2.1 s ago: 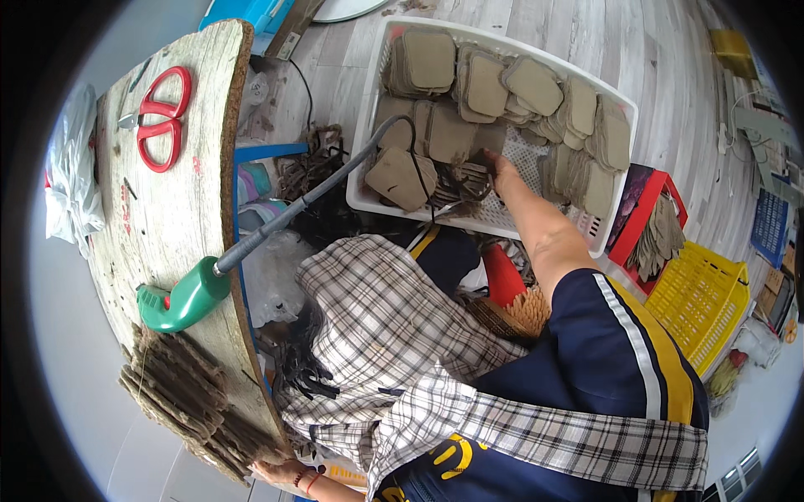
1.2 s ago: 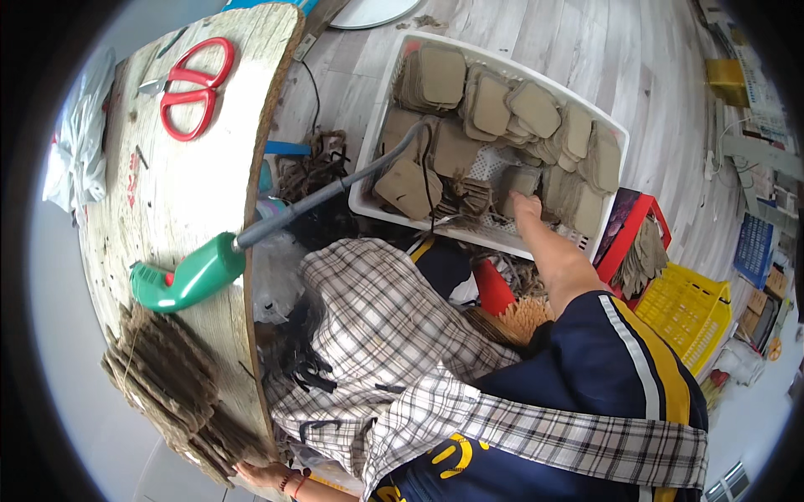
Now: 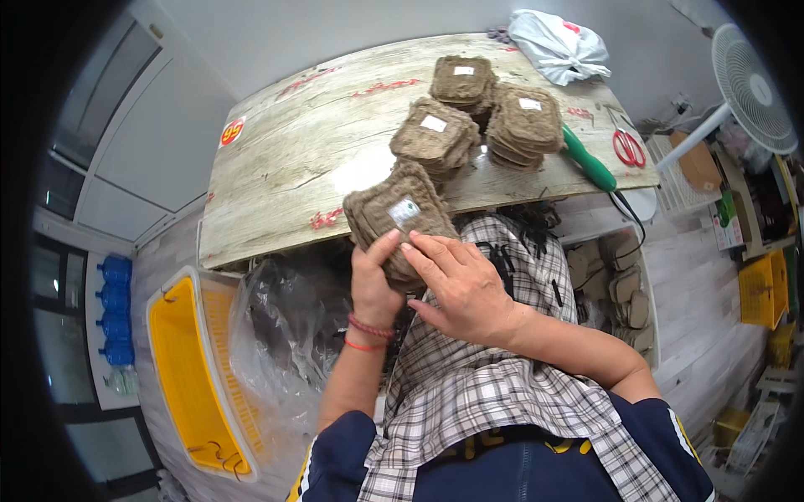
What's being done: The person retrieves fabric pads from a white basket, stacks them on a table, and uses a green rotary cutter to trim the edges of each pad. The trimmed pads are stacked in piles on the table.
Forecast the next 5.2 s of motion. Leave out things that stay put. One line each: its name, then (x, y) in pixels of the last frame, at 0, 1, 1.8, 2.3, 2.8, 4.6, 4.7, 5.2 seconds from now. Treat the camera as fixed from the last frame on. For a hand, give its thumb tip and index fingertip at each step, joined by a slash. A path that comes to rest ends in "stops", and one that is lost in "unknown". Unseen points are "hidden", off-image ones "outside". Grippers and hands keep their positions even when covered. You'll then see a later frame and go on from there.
stack of brown fabric pads: (400, 221) (470, 154) stops
stack of brown fabric pads: (598, 323) (598, 323) (596, 298) (601, 308) (609, 299) stops
left hand: (399, 234)/(405, 214) (344, 230)/(338, 221) (448, 238)/(450, 227) (450, 241)/(453, 229) (452, 241)/(453, 231) (450, 239)/(451, 229) stops
right hand: (432, 303)/(422, 249) (612, 347)/(613, 351) (558, 307)/(577, 316) (558, 312)/(568, 312) (554, 317)/(554, 315) (553, 313)/(553, 310) (558, 316)/(559, 314) (564, 376)/(569, 361)

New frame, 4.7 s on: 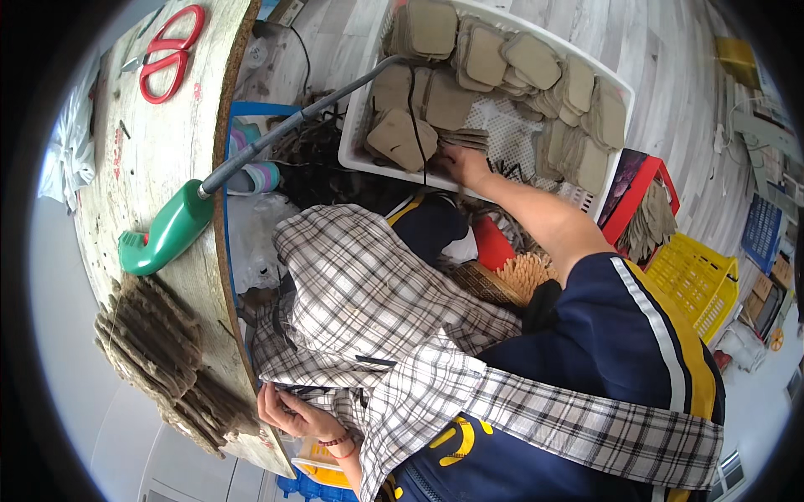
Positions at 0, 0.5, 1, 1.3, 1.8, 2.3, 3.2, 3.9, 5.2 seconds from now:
stack of brown fabric pads: (402, 138) (402, 138) (402, 138) (402, 138) (402, 138) (402, 138) (402, 138) (402, 138) (385, 154)
bunch of black fabric scraps: (507, 169) (507, 169) (507, 169) (484, 175) (527, 175) hidden hidden hidden hidden
left hand: (278, 394)/(267, 383) (275, 399)/(265, 387) (272, 409)/(259, 399) (274, 418)/(258, 408) (272, 415)/(257, 405) (273, 420)/(260, 411) (273, 413)/(258, 403) (272, 414)/(258, 406) (286, 410)/(276, 399)
right hand: (443, 163)/(442, 156) (517, 219)/(506, 196) (501, 169)/(524, 178) (477, 173)/(522, 175) (521, 182)/(524, 180) (547, 212)/(544, 210) (533, 187)/(533, 184) (532, 184)/(535, 179) (386, 156)/(400, 121)

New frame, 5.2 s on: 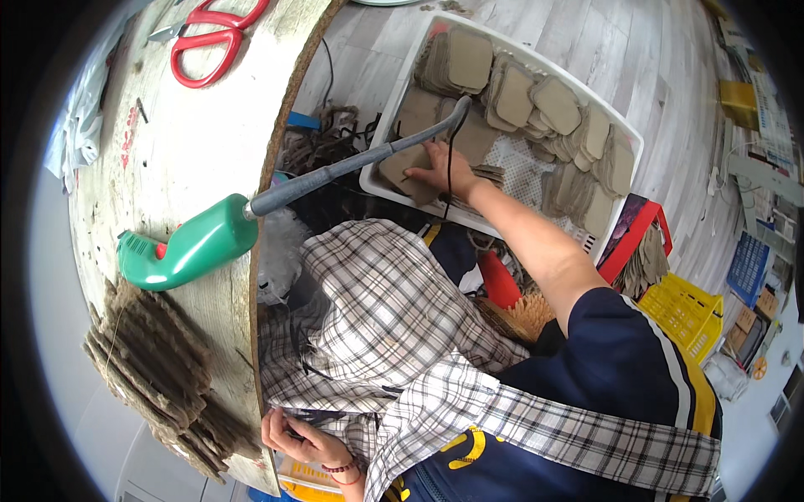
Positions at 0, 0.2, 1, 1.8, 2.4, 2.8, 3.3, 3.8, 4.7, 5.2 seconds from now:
stack of brown fabric pads: (485, 177) (485, 177) (474, 188) (468, 191) (466, 189) (519, 203) (354, 480) (268, 399) (298, 407) (301, 413)
right hand: (408, 176)/(424, 143) (396, 178)/(407, 140) (483, 189)/(504, 158) (477, 211)/(487, 166) (479, 203)/(483, 177) (536, 221)/(537, 191) (409, 372)/(389, 403) (320, 361)/(272, 362) (330, 353)/(320, 344) (344, 358)/(329, 363)

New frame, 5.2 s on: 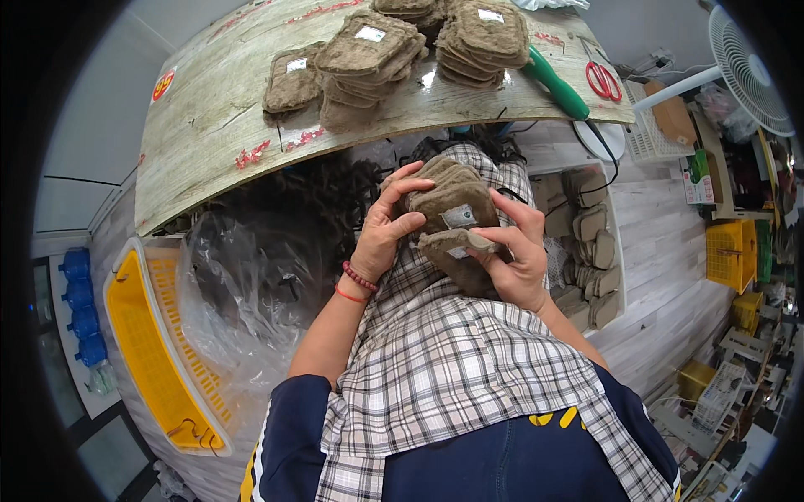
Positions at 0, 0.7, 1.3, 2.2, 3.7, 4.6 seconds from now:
stack of brown fabric pads: (452, 223) (434, 216) (430, 217) (416, 231) (418, 230) (411, 237)
left hand: (424, 216)/(430, 185) (396, 196)/(419, 184) (395, 201)/(412, 188) (383, 192)/(390, 159) (378, 203)/(389, 173) (366, 194)/(376, 169)
right hand: (474, 248)/(477, 233) (464, 255)/(467, 227) (457, 260)/(463, 226) (442, 295)/(431, 251) (446, 275)/(454, 208) (432, 305)/(433, 225)

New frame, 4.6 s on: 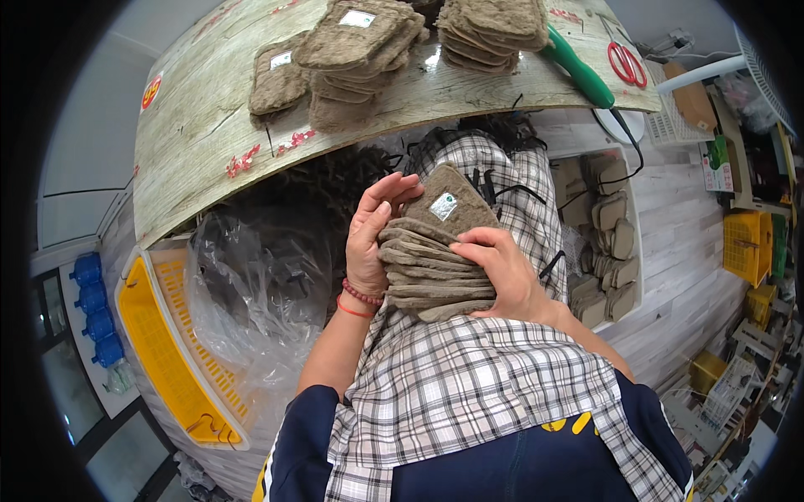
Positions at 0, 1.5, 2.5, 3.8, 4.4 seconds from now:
stack of brown fabric pads: (437, 248) (475, 247) (501, 267) (620, 266) (575, 260)
left hand: (389, 204)/(397, 174) (406, 193)/(421, 172) (475, 317)/(431, 193) (579, 220)/(618, 204) (562, 212)/(563, 196)
right hand: (459, 313)/(461, 239) (468, 296)/(496, 192) (449, 283)/(462, 220) (601, 268)/(631, 273) (559, 277)/(584, 253)

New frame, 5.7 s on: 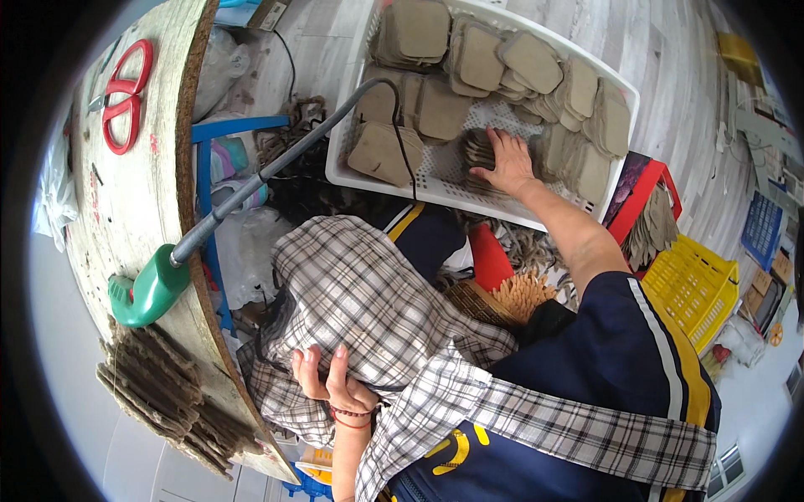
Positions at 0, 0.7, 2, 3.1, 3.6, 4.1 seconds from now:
stack of brown fabric pads: (480, 153) (496, 206) stops
stack of brown fabric pads: (384, 153) (388, 153) (469, 150) (307, 459) (310, 466) (313, 472)
left hand: (347, 380)/(332, 348) (353, 382)/(344, 348) (365, 387)/(359, 372) (296, 426)/(270, 397) (301, 429)/(272, 396) (310, 434)/(276, 404)
right hand: (476, 173)/(491, 131) (408, 157)/(417, 127) (476, 148)/(478, 132) (329, 428)/(276, 411) (336, 432)/(299, 452) (359, 438)/(344, 457)

